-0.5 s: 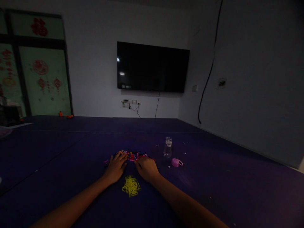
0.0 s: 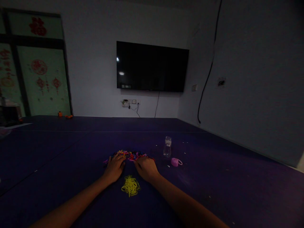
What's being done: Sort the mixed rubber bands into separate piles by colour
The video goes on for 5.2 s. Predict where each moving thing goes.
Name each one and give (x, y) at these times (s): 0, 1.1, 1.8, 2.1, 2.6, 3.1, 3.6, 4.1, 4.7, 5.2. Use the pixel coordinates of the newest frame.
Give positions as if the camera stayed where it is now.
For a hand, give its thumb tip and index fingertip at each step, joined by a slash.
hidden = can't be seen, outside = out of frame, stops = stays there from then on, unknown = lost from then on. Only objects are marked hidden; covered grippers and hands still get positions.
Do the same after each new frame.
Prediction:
yellow rubber band: hidden hidden hidden (126, 163) (129, 173) hidden hidden hidden hidden hidden
left hand: (123, 163)/(128, 160) (121, 160)/(128, 157) (126, 161)/(130, 162) (126, 161)/(129, 162) (129, 170)/(131, 168) (123, 159)/(128, 158) (128, 162)/(128, 159) (127, 163)/(129, 160) (123, 160)/(127, 160) (125, 164)/(129, 163)
right hand: (135, 162)/(137, 166) (136, 163)/(137, 167) (134, 165)/(132, 163) (135, 168)/(134, 170) (135, 169)/(133, 173) (132, 173)/(126, 171) (132, 170)/(130, 170) (132, 169)/(132, 172) (132, 169)/(130, 170) (131, 171)/(127, 173)

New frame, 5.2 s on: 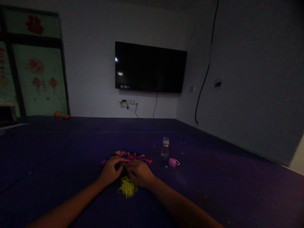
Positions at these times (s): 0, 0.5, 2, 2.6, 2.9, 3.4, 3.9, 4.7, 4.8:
left hand: (122, 164)/(126, 163) (119, 163)/(125, 152) (126, 175)/(136, 177) (117, 161)/(125, 159) (118, 162)/(123, 160) (120, 162)/(125, 160) (121, 162)/(126, 158) (129, 174)/(127, 181) (129, 174)/(128, 180)
right hand: (129, 171)/(125, 174) (131, 166)/(126, 163) (135, 160)/(131, 155) (133, 162)/(129, 159) (132, 162)/(129, 156) (133, 162)/(129, 157) (131, 161)/(126, 160) (136, 156)/(134, 160) (135, 156)/(134, 161)

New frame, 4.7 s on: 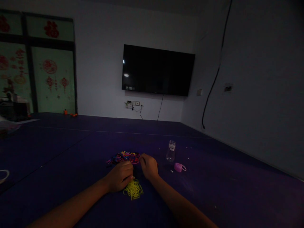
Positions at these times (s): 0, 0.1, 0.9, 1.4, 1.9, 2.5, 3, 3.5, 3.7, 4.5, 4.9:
left hand: (134, 176)/(131, 182) (134, 175)/(133, 181) (124, 162)/(127, 163) (124, 164)/(128, 163) (126, 165)/(129, 164) (126, 165)/(129, 164) (126, 165)/(129, 166) (126, 165)/(129, 166) (127, 166)/(131, 164) (128, 166)/(133, 165) (129, 166)/(132, 167)
right hand: (141, 158)/(139, 162) (140, 158)/(138, 162) (134, 159)/(131, 156) (134, 158)/(131, 163) (133, 159)/(130, 157) (133, 160)/(129, 158) (133, 160)/(129, 161) (132, 162)/(130, 163) stops

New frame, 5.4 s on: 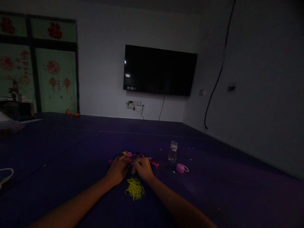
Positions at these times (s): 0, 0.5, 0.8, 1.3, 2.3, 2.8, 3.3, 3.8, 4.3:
left hand: (129, 166)/(133, 164) (123, 162)/(125, 163) (116, 157)/(121, 154) (122, 160)/(128, 158) (119, 148)/(123, 149) (119, 159)/(125, 156) (118, 158)/(124, 157) (124, 161)/(125, 163) (123, 162)/(127, 161)
right hand: (135, 163)/(133, 172) (136, 156)/(135, 168) (137, 156)/(136, 166) (135, 161)/(133, 162) (133, 163)/(130, 155) (134, 164)/(128, 158) (134, 165)/(129, 163) (133, 167)/(126, 163) (133, 168)/(125, 163)

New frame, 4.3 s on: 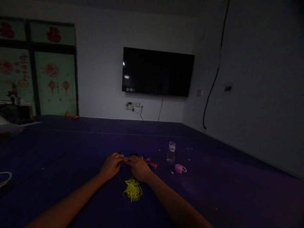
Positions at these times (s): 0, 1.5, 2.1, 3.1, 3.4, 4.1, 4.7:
right hand: (132, 169)/(124, 164) (132, 168)/(125, 162) (131, 168)/(125, 161) (131, 168)/(124, 163) (131, 167)/(124, 161) (135, 165)/(125, 158) (136, 164)/(128, 160)

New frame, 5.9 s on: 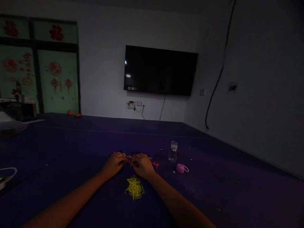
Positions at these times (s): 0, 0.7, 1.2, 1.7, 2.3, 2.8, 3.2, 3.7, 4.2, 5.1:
yellow rubber band: hidden hidden hidden hidden (126, 160) (134, 172) (133, 174) (132, 170) (133, 172) hidden
left hand: (126, 162)/(127, 164) (125, 159)/(126, 162) (124, 161)/(125, 164) (128, 162)/(128, 163) (127, 160)/(127, 162) (134, 171)/(133, 175) (136, 171)/(133, 179) (134, 160)/(132, 172) (121, 159)/(126, 158) (119, 160)/(124, 159)
right hand: (132, 165)/(132, 165) (131, 165)/(130, 167) (131, 165)/(131, 168) (130, 164)/(127, 164) (129, 166)/(123, 163) (136, 158)/(133, 159) (137, 159)/(133, 161) (136, 164)/(131, 164) (139, 162)/(134, 160) (126, 176)/(127, 163)

